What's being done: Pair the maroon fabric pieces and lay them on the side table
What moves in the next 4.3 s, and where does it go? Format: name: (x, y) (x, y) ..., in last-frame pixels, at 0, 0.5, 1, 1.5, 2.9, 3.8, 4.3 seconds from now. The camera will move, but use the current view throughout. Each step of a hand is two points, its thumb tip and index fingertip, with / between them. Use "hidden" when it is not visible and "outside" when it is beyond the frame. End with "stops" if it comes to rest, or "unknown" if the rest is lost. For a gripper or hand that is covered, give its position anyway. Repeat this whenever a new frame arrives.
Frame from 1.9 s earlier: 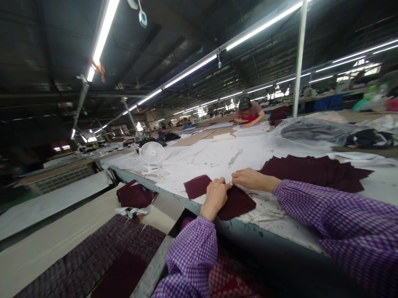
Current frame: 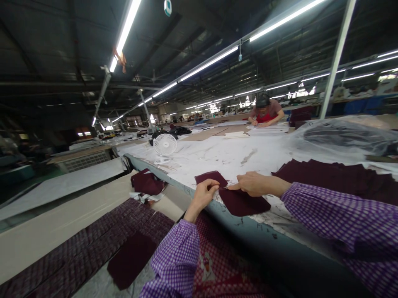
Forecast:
maroon fabric piece: (210, 180) (210, 180) (212, 180) (209, 179) (241, 200) stops
left hand: (218, 187)/(220, 184) (217, 187)/(220, 189) (218, 187)/(219, 186) (208, 181)/(211, 182) (233, 187)/(240, 184) (232, 185)/(240, 185) (230, 186)/(237, 186)

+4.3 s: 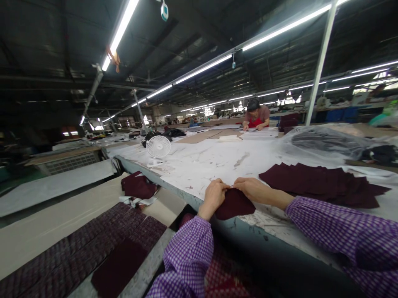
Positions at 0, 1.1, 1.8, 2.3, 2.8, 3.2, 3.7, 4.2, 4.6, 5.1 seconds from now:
stack of speckled maroon fabric pieces: (129, 253) (129, 253) (129, 253) (129, 253) (129, 253) (128, 253) (132, 251) (133, 249) (128, 253) (111, 266)
left hand: (223, 189)/(230, 189) (208, 190)/(211, 189) (204, 189)/(208, 191) (203, 198)/(205, 191) (142, 255)/(145, 251) (135, 261)/(138, 256) (136, 259)/(139, 258) (135, 260)/(139, 259) (139, 259)/(138, 258) (135, 257)/(131, 257)
right hand: (240, 189)/(232, 192) (231, 189)/(219, 191) (225, 193)/(216, 190) unknown

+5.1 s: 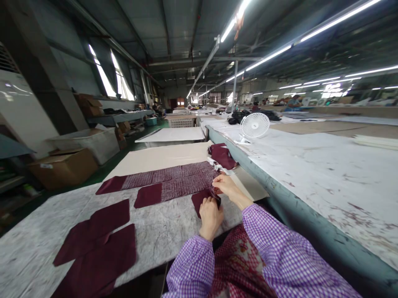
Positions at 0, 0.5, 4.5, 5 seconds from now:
left hand: (220, 205)/(216, 203) (214, 199)/(214, 204) outside outside

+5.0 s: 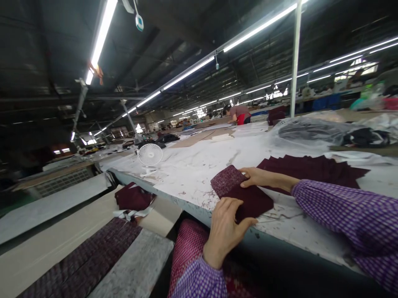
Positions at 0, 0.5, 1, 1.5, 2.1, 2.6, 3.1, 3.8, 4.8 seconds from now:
stack of speckled maroon fabric pieces: (241, 192) (229, 187) stops
maroon fabric piece: (250, 201) (246, 198) (244, 197) (240, 194) (227, 190) (176, 187) (248, 205) (256, 210) (258, 210)
left hand: (256, 220)/(246, 204) (237, 206)/(242, 210) (232, 203)/(238, 204) (227, 192)/(230, 201) (217, 181)/(219, 193) (173, 184)/(178, 194) (250, 205)/(255, 208) (244, 192)/(248, 189) (245, 191)/(250, 192)
right hand: (241, 187)/(231, 177) (239, 173)/(237, 174) (243, 186)/(236, 187) (238, 177)/(249, 180) (242, 196)/(240, 194) (240, 197)/(238, 195) (245, 193)/(238, 183) (258, 182)/(253, 186) unknown

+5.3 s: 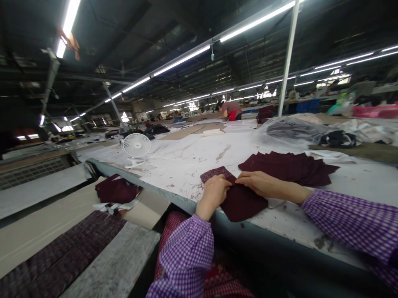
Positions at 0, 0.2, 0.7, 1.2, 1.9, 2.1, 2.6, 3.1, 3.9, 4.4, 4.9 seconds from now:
maroon fabric piece: (243, 202) (242, 203) (240, 203) (240, 202) (238, 201) (240, 196) (274, 167) (274, 168) hidden hidden hidden
maroon fabric piece: hidden hidden hidden hidden hidden hidden (239, 190) (239, 189) (177, 170) (164, 167) (159, 179)
left hand: (230, 187)/(233, 187) (221, 188)/(225, 189) (216, 190)/(220, 192) (210, 191)/(215, 193) (209, 190)/(215, 191) (214, 190)/(216, 193) (238, 198)/(234, 196) (230, 192)/(233, 195) (176, 174)/(175, 168) (161, 179)/(158, 177) (161, 182)/(161, 185)

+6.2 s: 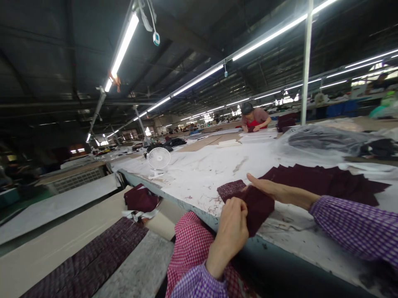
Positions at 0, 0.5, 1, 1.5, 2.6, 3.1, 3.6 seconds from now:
maroon fabric piece: (254, 207) (274, 222) (259, 222) (258, 216) (260, 217) (260, 217) (256, 217)
left hand: (243, 212)/(248, 215) (211, 180)/(217, 187) (247, 202)/(244, 188) (245, 195)/(246, 189) (245, 196)/(251, 198) (245, 198)/(251, 198) (232, 202)/(236, 204)
right hand: (249, 178)/(246, 197) (257, 194)/(236, 181) (246, 201)/(245, 199) (257, 197)/(247, 192) (257, 195)/(256, 198) (258, 195)/(251, 200) (258, 198)/(243, 202)

